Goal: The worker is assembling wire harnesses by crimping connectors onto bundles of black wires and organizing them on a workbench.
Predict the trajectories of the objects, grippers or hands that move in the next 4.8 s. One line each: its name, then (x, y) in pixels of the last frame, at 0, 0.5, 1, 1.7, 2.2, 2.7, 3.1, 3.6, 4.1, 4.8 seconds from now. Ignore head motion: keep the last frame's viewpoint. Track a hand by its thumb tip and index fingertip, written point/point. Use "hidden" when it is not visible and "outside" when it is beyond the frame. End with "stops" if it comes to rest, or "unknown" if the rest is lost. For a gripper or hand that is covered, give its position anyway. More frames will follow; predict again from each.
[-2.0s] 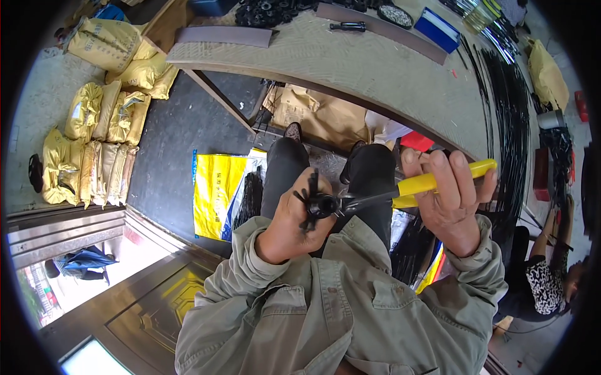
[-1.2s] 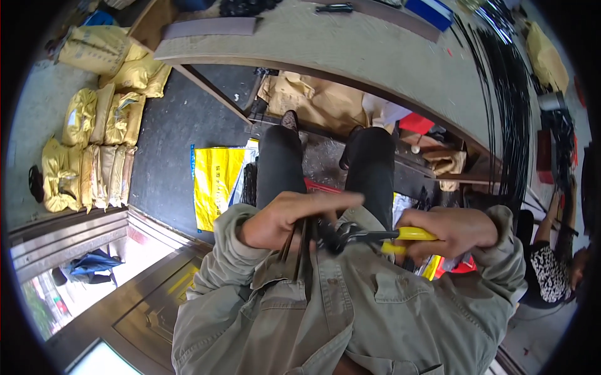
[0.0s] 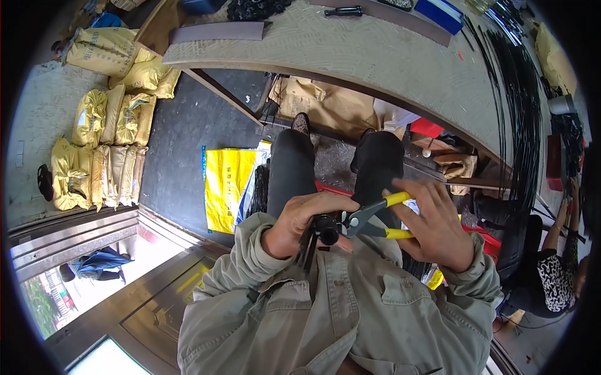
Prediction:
yellow-handled end-cutting pliers: (381, 217) (375, 200) (344, 204) (336, 192) (340, 205) (342, 165) (306, 154) (345, 183) (346, 196) (350, 229)
bundle of black ribs wired to a plastic runner: (318, 234) (304, 219) (289, 216) (243, 216) (247, 217) (249, 219) (248, 221) (244, 219) (247, 220) (258, 227)
left hand: (346, 252)/(357, 208) (346, 242)/(341, 189) (335, 237)/(316, 172) (295, 205)/(261, 149) (303, 205)/(272, 146) (305, 205)/(267, 148) (301, 212)/(277, 153) (302, 208)/(279, 150) (302, 214)/(282, 155) (309, 249)/(310, 191)
right hand: (404, 238)/(396, 204) (405, 203)/(392, 178) (354, 213)/(354, 199) (350, 187)/(348, 172) (357, 211)/(353, 188) (301, 221)/(312, 198) (316, 204)/(311, 186) (359, 173)/(342, 154) (354, 191)/(346, 179) (368, 244)/(368, 200)

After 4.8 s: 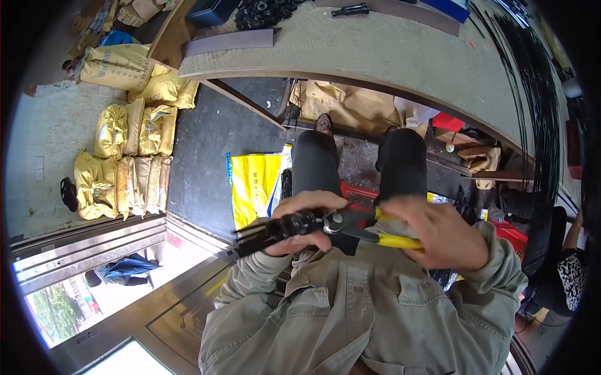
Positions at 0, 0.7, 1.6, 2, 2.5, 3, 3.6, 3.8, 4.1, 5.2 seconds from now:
yellow-handled end-cutting pliers: (372, 228) (363, 196) (349, 187) (355, 190) (355, 195) (424, 1) outside outside (402, 19) (348, 157)
bundle of black ribs wired to a plastic runner: (280, 230) (274, 210) (266, 166) (263, 181) (261, 184) (271, 165) (270, 145) (263, 149) (263, 161) (302, 181)
left hand: (331, 249)/(330, 191) (313, 224)/(321, 180) (250, 176)/(313, 170) (248, 193)/(312, 171) (254, 198)/(317, 170) (256, 162)/(297, 145) (266, 145)/(302, 136) (259, 145)/(298, 133) (262, 156)/(305, 137) (309, 184)/(335, 178)
right hand: (391, 243)/(388, 198) (401, 207)/(384, 184) (353, 215)/(352, 202) (376, 213)/(378, 193) (374, 212)/(371, 191) (408, 25)/(413, 23) outside outside (382, 66)/(385, 71) (365, 174)/(359, 161)

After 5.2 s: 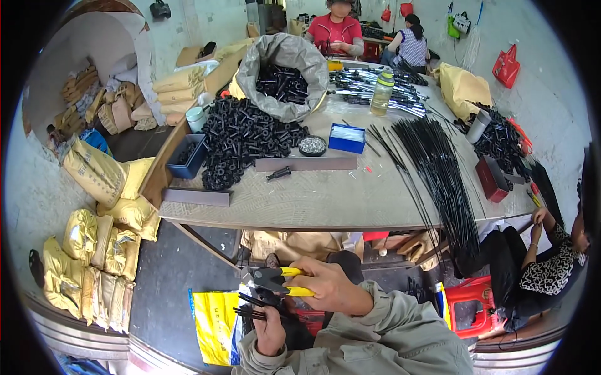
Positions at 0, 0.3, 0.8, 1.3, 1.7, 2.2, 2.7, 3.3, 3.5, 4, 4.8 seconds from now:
yellow-handled end-cutting pliers: (284, 281) (286, 286) (300, 266) (293, 268) (296, 297) (295, 295) (293, 302) (313, 311) (309, 309) (333, 193) (333, 193)
bundle of black ribs wired to a plastic runner: (259, 302) (256, 310) (263, 310) (259, 313) (232, 313) (247, 315) (244, 319) (250, 332) (250, 326) (217, 298) (293, 285)
left hand: (264, 302)/(281, 298) (263, 305)/(281, 298) (266, 310)/(277, 296) (262, 317)/(275, 299) (241, 315)/(259, 299) (253, 318)/(271, 299) (246, 321)/(263, 296) (254, 338)/(283, 312) (259, 332)/(280, 311) (196, 295)/(209, 283) (295, 287)/(290, 268)
right hand: (297, 290)/(290, 282) (293, 296)/(287, 291) (284, 308)/(284, 302) (279, 313)/(281, 307) (310, 297)/(306, 292) (318, 282)/(305, 270) (319, 296)/(311, 288) (344, 319)/(327, 311) (335, 320)/(320, 310) (321, 265)/(316, 260) (280, 304)/(278, 291)

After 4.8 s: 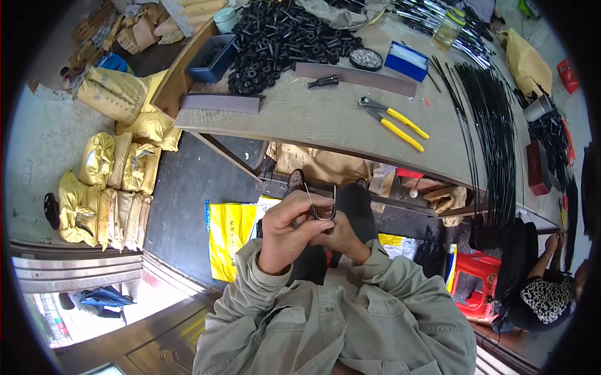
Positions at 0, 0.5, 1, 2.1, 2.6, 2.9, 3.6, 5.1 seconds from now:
bundle of black ribs wired to a plastic runner: (322, 217) (335, 213) (311, 205) (334, 187) (372, 186) (376, 181) (361, 183) (301, 239)
small round black plastic cap: hidden hidden hidden (330, 140) (379, 159) (384, 158) (371, 174) (302, 232)
left hand: (327, 224)/(325, 200) (327, 220)/(326, 211) (304, 208)/(304, 202) (342, 206)/(341, 185) (377, 200)/(373, 172) (382, 197)/(377, 169) (362, 195)/(357, 170) (293, 240)/(303, 228)
right hand: (302, 236)/(302, 219) (345, 227)/(332, 201) (311, 209)/(314, 198) (344, 145)/(329, 125) (393, 161)/(385, 153) (397, 171)/(392, 153) (371, 180)/(378, 167) (314, 249)/(319, 229)

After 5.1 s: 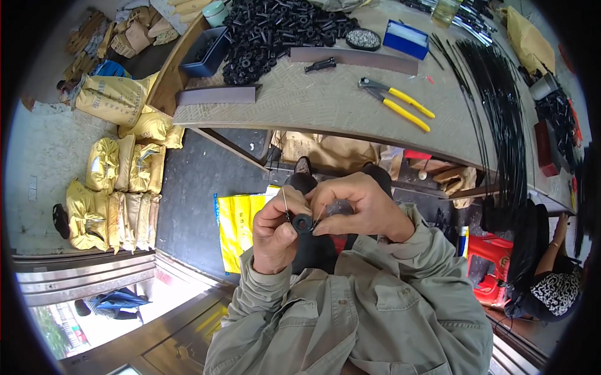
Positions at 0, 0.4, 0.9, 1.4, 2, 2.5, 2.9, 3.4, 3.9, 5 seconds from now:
yellow-handled end-cutting pliers: (394, 101) (394, 101) (394, 101) (394, 101) (394, 101) (381, 103) (406, 110) (337, 172) (347, 203) (369, 223)
bundle of black ribs wired to a plastic runner: (302, 231) (295, 232) (292, 212) (282, 241) (295, 250) (281, 226) (303, 229) (302, 234) (289, 224) (319, 252)
small round black plastic cap: (302, 223) (296, 226) (292, 206) (272, 241) (290, 249) (277, 222) (302, 224) (300, 229) (287, 220) (314, 253)
left hand: (293, 233)/(304, 219) (289, 237)/(295, 221) (294, 218)/(289, 202) (283, 246)/(277, 219) (309, 261)/(301, 236) (262, 240)/(295, 207) (294, 243)/(315, 233) (292, 244)/(321, 227) (277, 234)/(306, 209) (350, 272)/(335, 227)
right hand: (317, 240)/(321, 219) (302, 234)/(309, 218) (299, 221)/(299, 197) (304, 235)/(294, 223) (307, 238)/(297, 229) (385, 116)/(398, 108) (386, 133)/(384, 134) (329, 231)/(320, 213) (357, 188)/(351, 177) (396, 213)/(382, 196)

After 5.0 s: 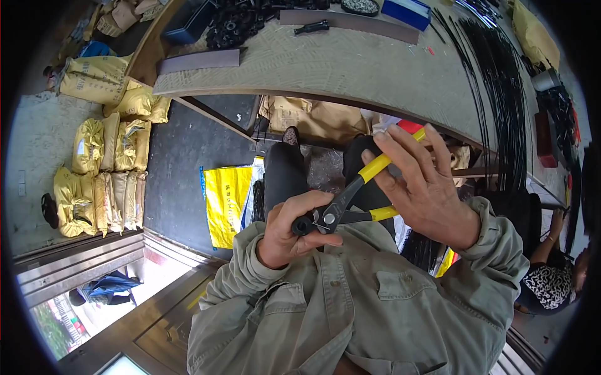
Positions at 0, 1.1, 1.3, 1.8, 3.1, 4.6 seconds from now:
yellow-handled end-cutting pliers: (364, 193) (352, 217) (342, 202) (352, 113) (312, 76) (289, 162)
bundle of black ribs wired to a plastic runner: (308, 225) (306, 227) (296, 215) (273, 187) (288, 181) (275, 210)
small round black plastic cap: (301, 226) (302, 226) (293, 214) (272, 183) (288, 176) (274, 206)
left hand: (342, 248)/(326, 196) (329, 257)/(330, 208) (315, 238)/(314, 187) (269, 192)/(289, 158) (264, 186)/(311, 166) (269, 220)/(292, 187)
right hand: (394, 184)/(380, 163) (389, 230)/(373, 201) (371, 204)/(361, 181) (351, 146)/(354, 138) (310, 169)/(314, 164) (286, 211)/(286, 199)

